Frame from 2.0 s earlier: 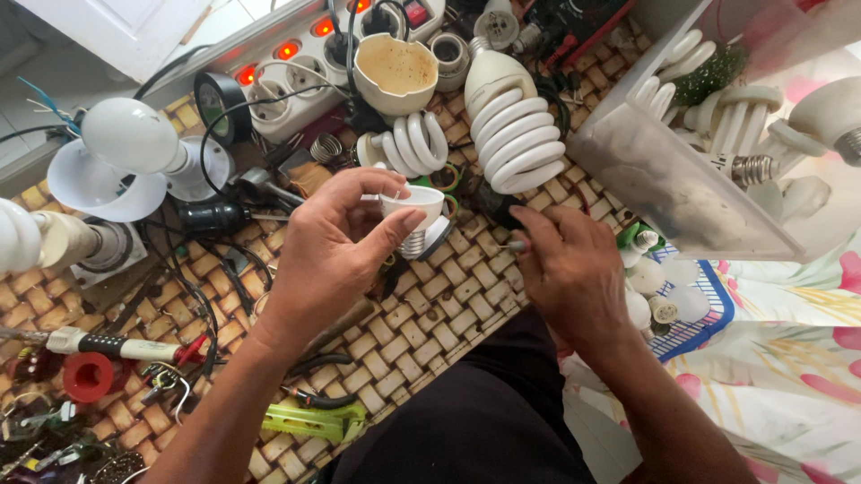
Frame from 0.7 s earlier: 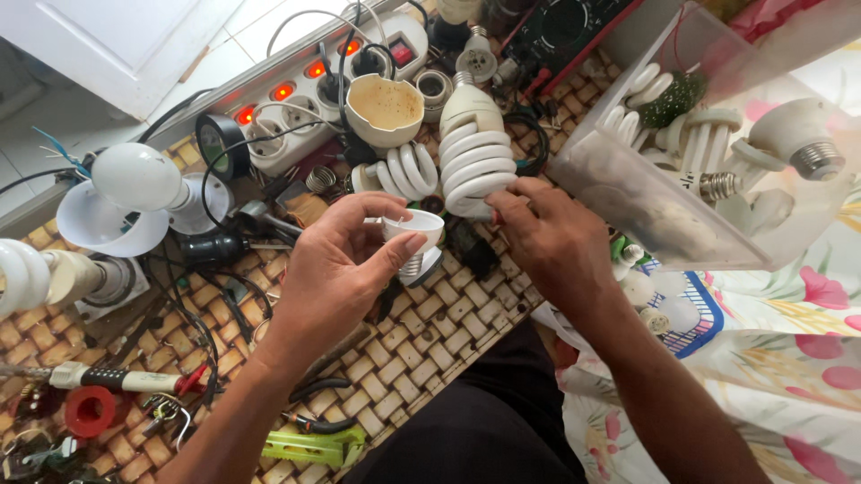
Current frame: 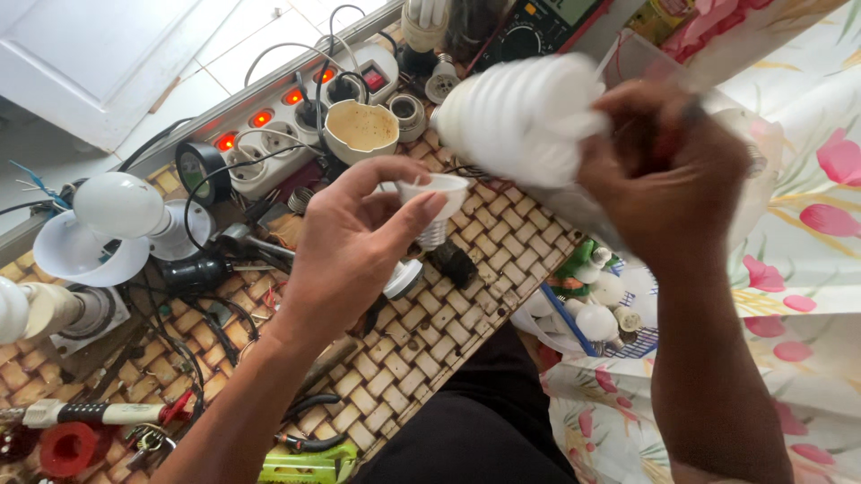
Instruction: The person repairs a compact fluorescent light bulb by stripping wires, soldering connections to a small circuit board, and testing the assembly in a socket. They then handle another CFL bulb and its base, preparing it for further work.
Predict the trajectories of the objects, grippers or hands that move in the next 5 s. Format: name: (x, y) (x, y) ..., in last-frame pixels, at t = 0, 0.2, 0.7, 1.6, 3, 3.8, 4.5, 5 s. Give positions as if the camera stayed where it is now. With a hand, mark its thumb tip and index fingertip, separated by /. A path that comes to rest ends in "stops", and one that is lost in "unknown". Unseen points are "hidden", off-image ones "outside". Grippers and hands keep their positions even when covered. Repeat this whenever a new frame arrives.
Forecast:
white plastic bulb base with screw cap: (433, 204) (495, 168) (633, 125) (452, 169) (383, 211) (384, 211) (391, 233) (384, 248)
large white spiral CFL bulb: (522, 118) (596, 73) (737, 104) (652, 141) stops
red and black test probe: (673, 132) (767, 136) (763, 232) hidden (442, 181) (464, 161) (460, 214) (439, 215)
left hand: (439, 200)/(433, 186) (504, 157)/(494, 143) (640, 96)/(641, 55) (454, 150)/(462, 146) (385, 208)/(379, 192) (391, 209)/(386, 194) (406, 242)/(389, 221) (406, 255)/(382, 224)
right hand: (582, 137)/(589, 115) (651, 112)/(681, 95) (742, 169)/(772, 169) (562, 251)/(570, 246) (441, 192)/(444, 180) (486, 169)/(491, 160) (487, 203)/(476, 196) (464, 211)/(463, 198)

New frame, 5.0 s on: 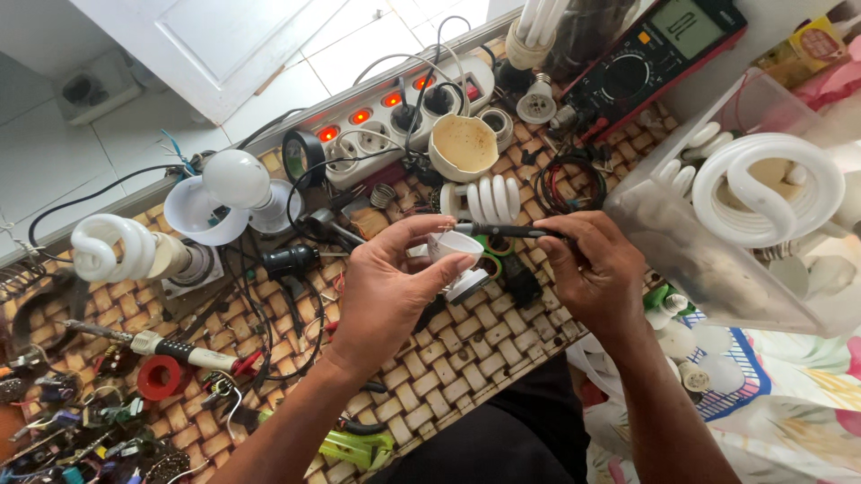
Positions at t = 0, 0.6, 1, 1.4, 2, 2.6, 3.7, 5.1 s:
white plastic bulb base with screw cap: (456, 254) (454, 256) (449, 252) (457, 234) (465, 234) (456, 245) (465, 242) (174, 429)
red and black test probe: (514, 231) (507, 232) (502, 235) (489, 243) (487, 243) (492, 232) hidden (522, 265)
left hand: (477, 265)/(457, 231) (444, 236)/(442, 220) (453, 239)/(450, 229) (471, 246)/(471, 246) (481, 243)/(479, 247) (466, 220)/(463, 225) (459, 209)/(463, 212) (163, 413)/(175, 406)
right hand: (540, 231)/(541, 218) (532, 232)/(531, 217) (534, 235)/(531, 210) (498, 253)/(499, 242) (496, 247)/(492, 245) (513, 261)/(508, 247) (474, 273)/(472, 269) (516, 183)/(530, 172)

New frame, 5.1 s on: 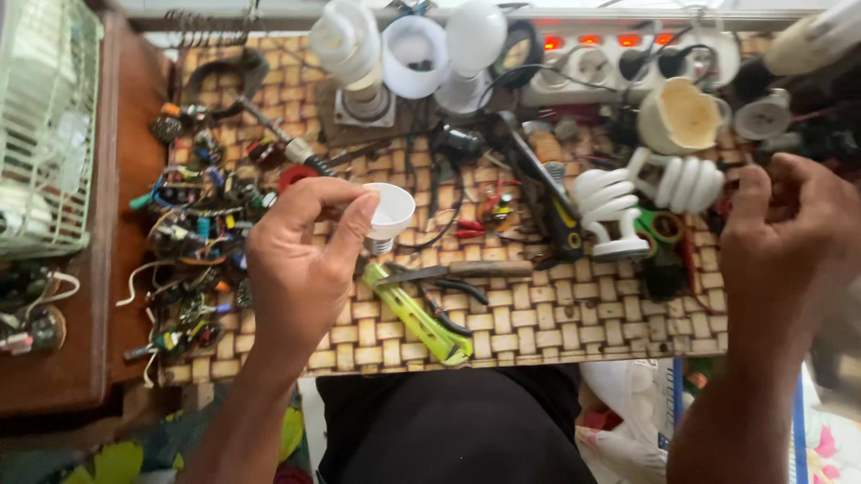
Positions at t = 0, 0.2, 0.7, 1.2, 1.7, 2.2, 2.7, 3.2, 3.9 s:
white plastic bulb base with screw cap: (385, 215) (338, 227) (271, 233) (301, 248) (304, 257) (286, 230) stops
small circuit board with white wires: (351, 221) (351, 221) (351, 221) (351, 221) (352, 207) (371, 254) (364, 270) (388, 287) (396, 285)
left hand: (371, 200)/(375, 200) (324, 221)/(327, 220) (272, 246)/(274, 244) (316, 255)/(315, 255) (329, 261)/(315, 250) (358, 282)/(313, 224) (368, 284)/(340, 237) (389, 296)/(356, 252) (401, 310)/(364, 267)
right hand: (756, 170)/(777, 166) (631, 187)/(633, 176) (420, 249)/(415, 241) (352, 230)/(349, 201) (342, 214)/(340, 198) (379, 247)/(373, 235) (403, 288)/(396, 278) (445, 248)/(435, 259) (400, 291)/(405, 278)

